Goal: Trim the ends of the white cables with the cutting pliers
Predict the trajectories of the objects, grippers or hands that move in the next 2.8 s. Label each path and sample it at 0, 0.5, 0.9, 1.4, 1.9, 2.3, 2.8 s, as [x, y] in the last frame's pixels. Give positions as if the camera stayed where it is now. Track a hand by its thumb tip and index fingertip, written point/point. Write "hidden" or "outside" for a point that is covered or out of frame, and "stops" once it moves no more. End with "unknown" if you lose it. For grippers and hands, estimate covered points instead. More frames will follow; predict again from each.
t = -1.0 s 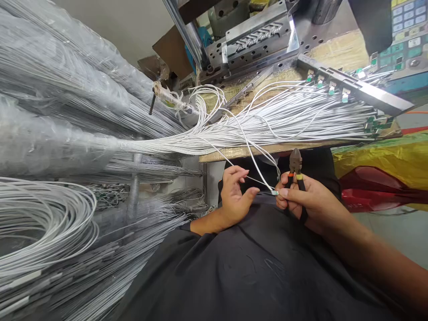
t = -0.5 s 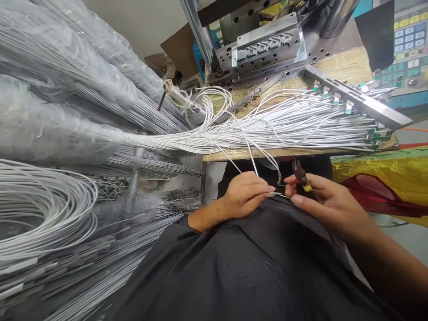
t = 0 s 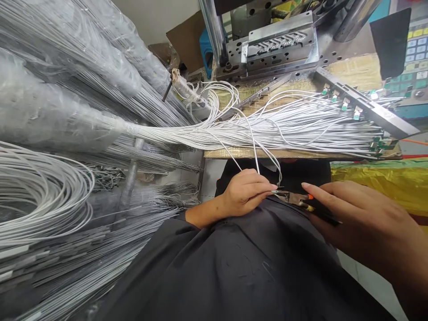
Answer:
right hand: [311, 205]/[304, 190] [309, 201]/[301, 189] [309, 202]/[300, 190] [305, 200]/[297, 189] stops

